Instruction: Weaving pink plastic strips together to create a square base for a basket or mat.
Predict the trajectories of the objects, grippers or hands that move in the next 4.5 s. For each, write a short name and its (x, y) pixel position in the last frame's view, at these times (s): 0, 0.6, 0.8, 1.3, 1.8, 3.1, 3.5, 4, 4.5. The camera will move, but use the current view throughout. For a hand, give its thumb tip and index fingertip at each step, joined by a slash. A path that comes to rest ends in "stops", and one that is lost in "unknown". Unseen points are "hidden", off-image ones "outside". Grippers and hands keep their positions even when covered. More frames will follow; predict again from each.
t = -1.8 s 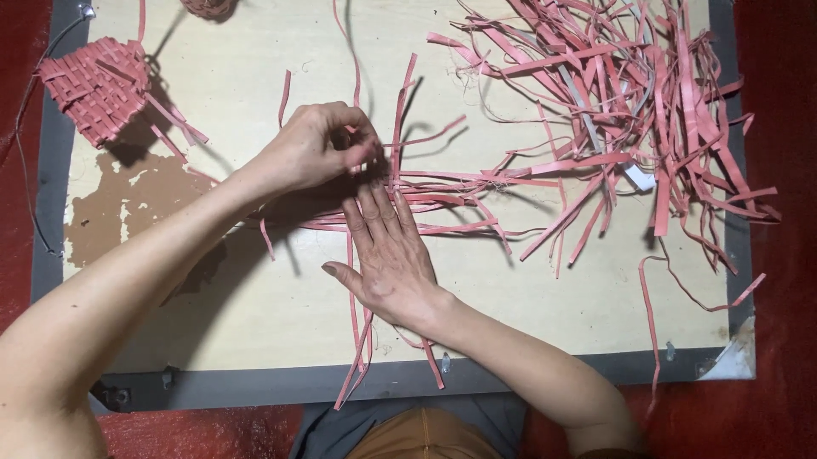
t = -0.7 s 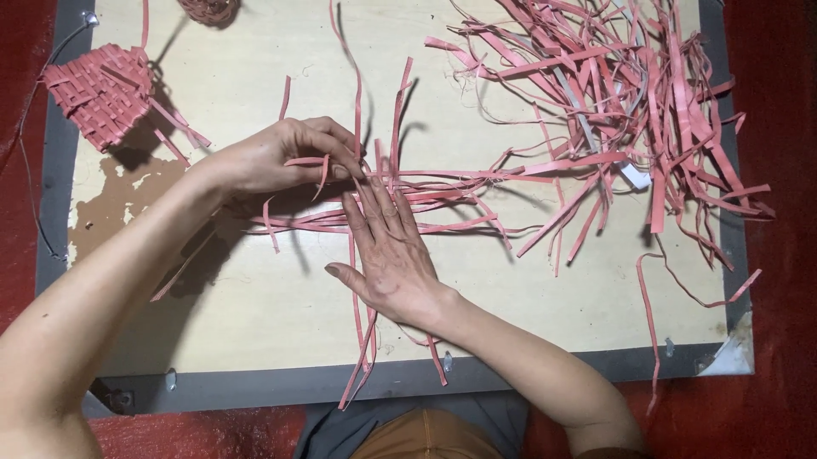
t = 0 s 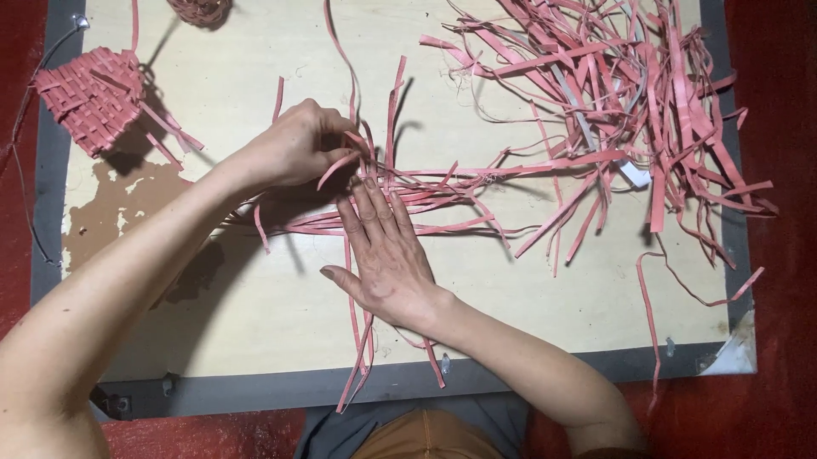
left hand: (356, 162)/(365, 152) (258, 211)/(286, 171) (337, 296)/(371, 248) (346, 211)/(360, 167) (392, 244)/(386, 191) (390, 243)/(389, 191) stops
right hand: (324, 272)/(340, 200) (325, 267)/(341, 196) (332, 268)/(340, 199) (343, 283)/(350, 214) (401, 177)/(409, 151) (393, 155)/(355, 146) (397, 151)/(361, 156) (390, 149)/(360, 156) (392, 162)/(368, 156)

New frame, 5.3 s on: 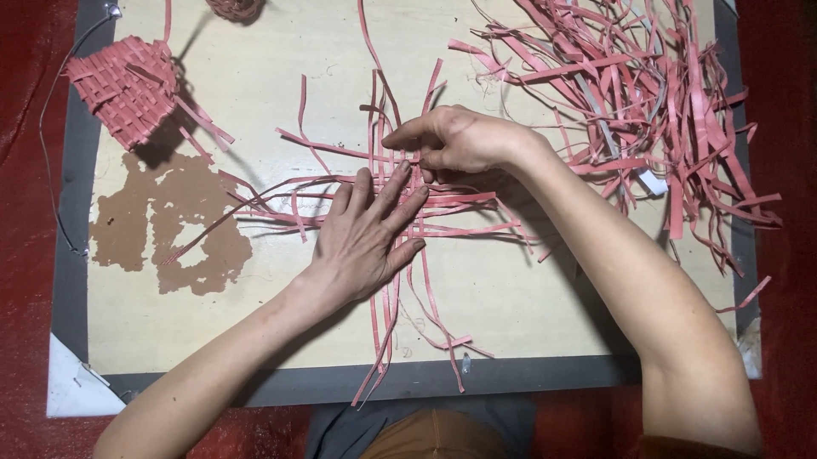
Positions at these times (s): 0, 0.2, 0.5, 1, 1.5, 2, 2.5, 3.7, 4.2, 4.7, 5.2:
left hand: (424, 242)/(428, 189) (424, 243)/(428, 188) (423, 242)/(429, 189) (423, 242)/(425, 189) (423, 243)/(428, 188) (425, 244)/(414, 201) (422, 239)/(427, 187) (417, 239)/(415, 199) (420, 243)/(414, 201) (427, 244)/(426, 192) (430, 242)/(428, 189)
right hand: (428, 159)/(388, 144) (428, 154)/(393, 148) (432, 138)/(409, 130) (421, 154)/(412, 160) (431, 153)/(419, 151) (415, 138)/(419, 146) (454, 128)/(448, 133) (394, 140)/(388, 130) (420, 203)/(383, 187) (432, 138)/(440, 62) (431, 175)/(428, 160)

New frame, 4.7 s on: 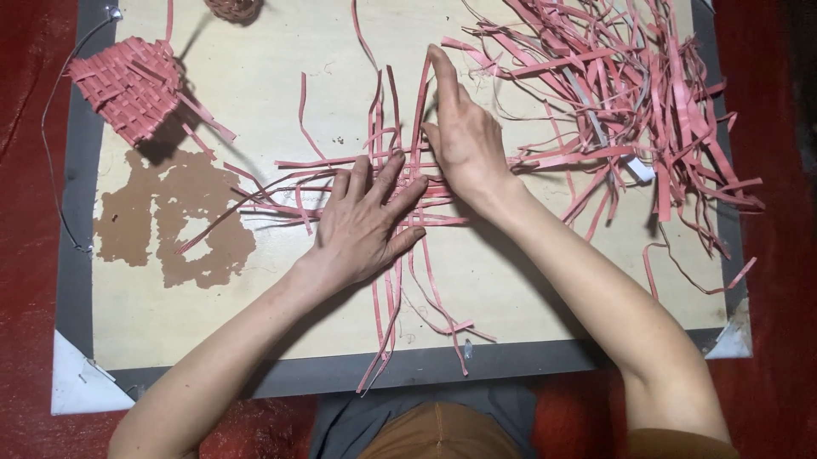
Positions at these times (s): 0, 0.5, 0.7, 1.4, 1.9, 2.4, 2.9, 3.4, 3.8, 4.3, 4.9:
left hand: (425, 230)/(424, 180) (429, 227)/(425, 178) (430, 228)/(426, 177) (426, 228)/(425, 178) (426, 228)/(421, 180) (425, 228)/(419, 183) (424, 230)/(416, 173) (425, 236)/(393, 167) stops
right hand: (428, 128)/(435, 53) (427, 165)/(425, 151) (435, 153)/(430, 156) (437, 147)/(433, 148) (428, 181)/(411, 147) (427, 178)/(410, 162) (424, 181)/(407, 165) (416, 183)/(410, 165) (414, 181)/(409, 161) (413, 181)/(415, 170) (412, 182)/(417, 174)

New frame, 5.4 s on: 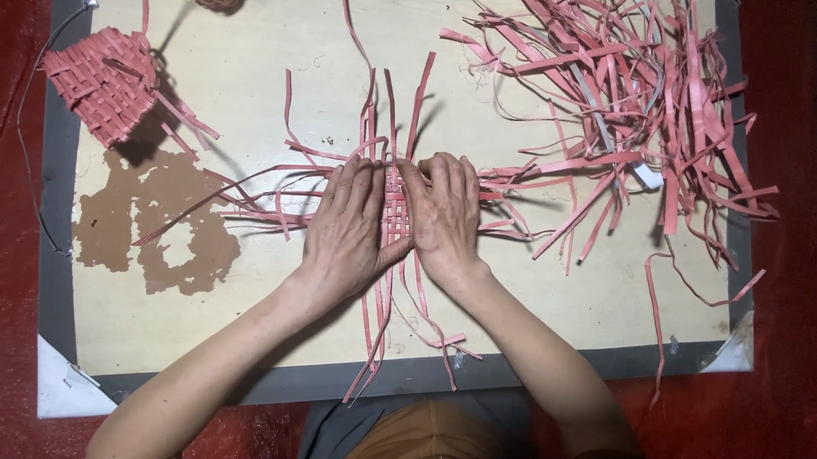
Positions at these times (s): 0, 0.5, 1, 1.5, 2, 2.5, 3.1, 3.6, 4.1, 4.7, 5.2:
woven lattice of pink strips: (392, 205) (392, 205) (390, 212) (380, 190) (384, 187) (383, 187) (384, 189) (383, 187) (384, 181) (392, 188) (392, 188)
wide pink plastic strip: hidden hidden hidden hidden hidden hidden (583, 162) (583, 162) (583, 162) (583, 162) (605, 168)
left hand: (420, 243)/(380, 169) (418, 245)/(381, 171) (354, 222)/(367, 176) (355, 206)/(359, 162) (370, 203)/(375, 158) (368, 205)/(375, 157) (371, 208)/(374, 158) (367, 207)/(377, 156) (363, 219)/(380, 170) (370, 216)/(396, 181) (378, 216)/(391, 185)
right hand: (407, 186)/(402, 166) (409, 186)/(402, 170) (480, 188)/(454, 151) (381, 215)/(392, 173) (383, 211)/(390, 169) (383, 210)/(390, 169) (383, 212)/(392, 169) (384, 209)/(396, 167) (390, 220)/(398, 172) (622, 126)/(650, 160) (658, 135)/(653, 151)

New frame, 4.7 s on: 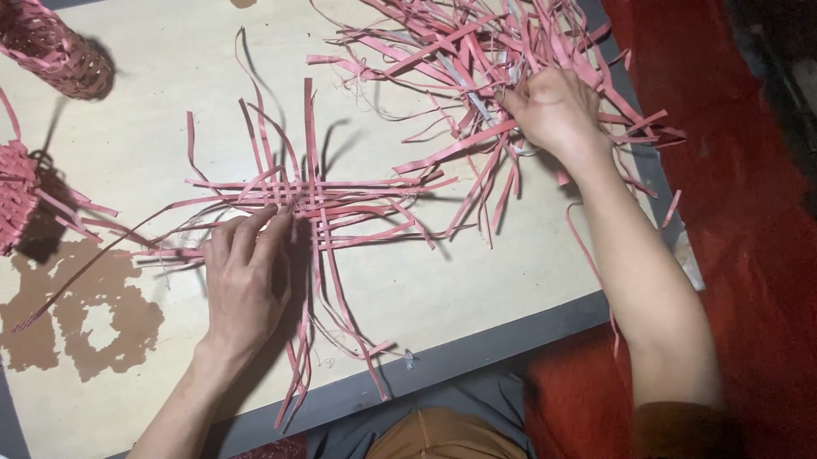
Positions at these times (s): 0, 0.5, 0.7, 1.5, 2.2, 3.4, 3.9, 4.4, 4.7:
tangled pile of pink strips: (504, 70) (493, 64) (492, 64) (490, 67) hidden (525, 79) (491, 71) (507, 92) (519, 78)
wide pink plastic strip: (470, 142) (486, 142) (505, 122) (575, 79) hidden hidden hidden (322, 85) hidden
left hand: (274, 250)/(283, 211) (281, 248)/(280, 216) (283, 248)/(281, 220) (284, 247)/(281, 222) (336, 234)/(341, 207) unknown
right hand: (494, 98)/(525, 123) (523, 99)/(522, 114) (522, 82)/(521, 103) (569, 56)/(571, 57) unknown

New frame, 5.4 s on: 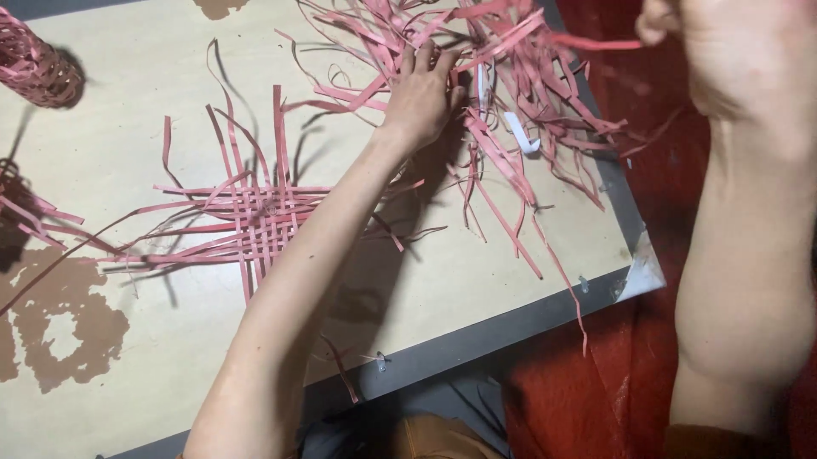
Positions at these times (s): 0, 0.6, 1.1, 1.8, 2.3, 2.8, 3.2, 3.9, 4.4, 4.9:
tangled pile of pink strips: (479, 74) (482, 72) (477, 75) (474, 72) (466, 75) (462, 91) stops
thin pink plastic strip: hidden hidden hidden hidden hidden hidden (269, 324) outside outside (211, 381)
left hand: (463, 86)/(454, 51) (464, 96)/(455, 33) (466, 71)/(471, 72) (435, 91)/(435, 75) (428, 94)/(424, 80) (323, 28)/outside (65, 413)/(142, 373) outside outside (37, 448)/(66, 419)
right hand: outside/(611, 27) outside (554, 4)/(519, 1) (512, 55)/outside (542, 29)/(529, 35) outside/(580, 36) (448, 266)/(432, 275) (407, 361)/(419, 371) outside (347, 382)/(337, 397)

